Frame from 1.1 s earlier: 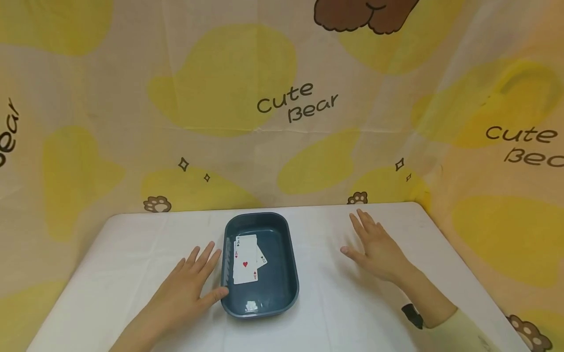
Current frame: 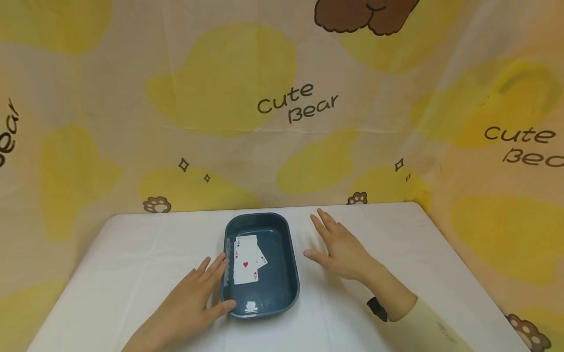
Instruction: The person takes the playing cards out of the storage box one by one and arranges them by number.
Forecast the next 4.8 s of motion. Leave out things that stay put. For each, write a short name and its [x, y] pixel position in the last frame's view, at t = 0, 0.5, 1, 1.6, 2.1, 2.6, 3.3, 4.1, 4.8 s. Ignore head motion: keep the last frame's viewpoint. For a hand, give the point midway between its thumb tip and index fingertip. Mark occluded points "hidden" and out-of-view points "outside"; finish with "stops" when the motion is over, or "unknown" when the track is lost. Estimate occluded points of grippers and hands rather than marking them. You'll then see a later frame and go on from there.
ace of hearts playing card: [246, 265] [246, 265] [246, 265] [246, 265] [246, 265] [245, 264] [245, 261] [246, 261] [250, 249]
right hand: [305, 234] [283, 234] [261, 239] [242, 252] [240, 259] [240, 266] [240, 262] [240, 265] [243, 253]

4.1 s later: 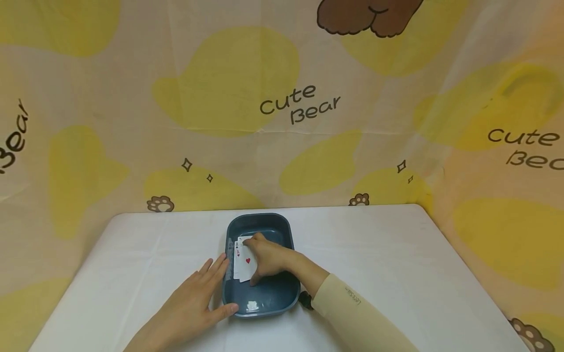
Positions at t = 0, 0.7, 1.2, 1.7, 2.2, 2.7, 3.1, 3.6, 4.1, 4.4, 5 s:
ace of hearts playing card: [248, 261] [251, 249] [263, 239] [281, 228] [296, 223] [307, 225] [310, 231] [310, 237] [311, 239] stops
right hand: [242, 264] [245, 253] [257, 242] [275, 231] [292, 225] [303, 227] [306, 233] [306, 239] [306, 242] [306, 243] [310, 233]

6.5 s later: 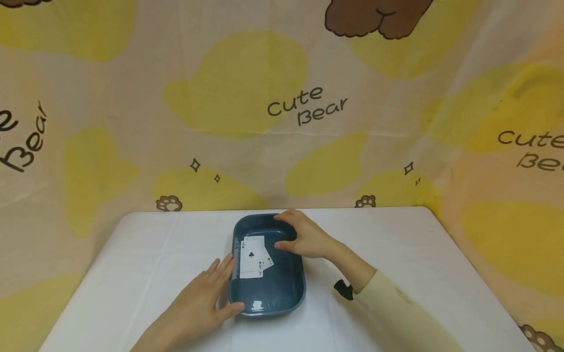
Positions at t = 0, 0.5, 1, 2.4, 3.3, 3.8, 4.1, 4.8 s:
right hand: [272, 232] [259, 238] [249, 244] [246, 256] [246, 256] [245, 257] [245, 258] [249, 251]

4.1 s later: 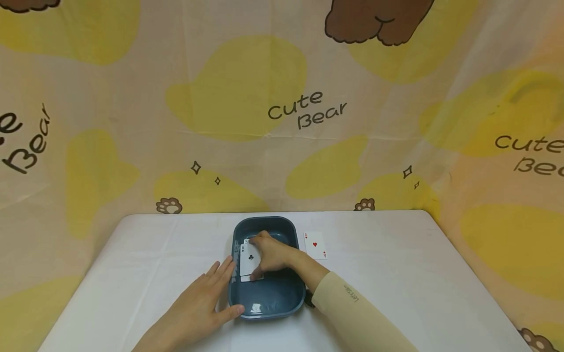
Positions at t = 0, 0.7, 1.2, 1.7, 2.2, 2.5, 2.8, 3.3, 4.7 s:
ace of clubs playing card: [251, 257] [254, 250] [262, 246] [276, 242] [291, 237] [299, 236] [308, 235] [321, 233] [339, 241]
right hand: [245, 260] [248, 253] [256, 248] [271, 245] [285, 240] [293, 239] [303, 238] [318, 236] [335, 244]

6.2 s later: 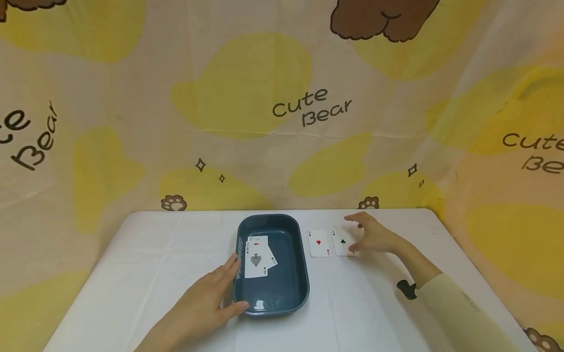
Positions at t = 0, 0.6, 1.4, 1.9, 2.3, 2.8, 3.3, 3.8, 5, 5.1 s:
right hand: [343, 234] [326, 226] [293, 236] [272, 244] [256, 249] [250, 256] [252, 261] stops

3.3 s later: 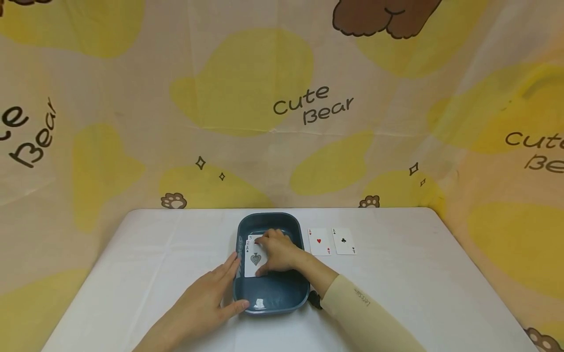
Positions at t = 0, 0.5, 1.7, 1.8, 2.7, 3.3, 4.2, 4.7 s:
ace of spades playing card: [256, 259] [255, 258] [255, 257] [255, 257] [268, 245] [288, 239] [324, 228] [342, 230]
right hand: [252, 260] [251, 259] [250, 262] [250, 261] [262, 249] [283, 243] [320, 232] [337, 232]

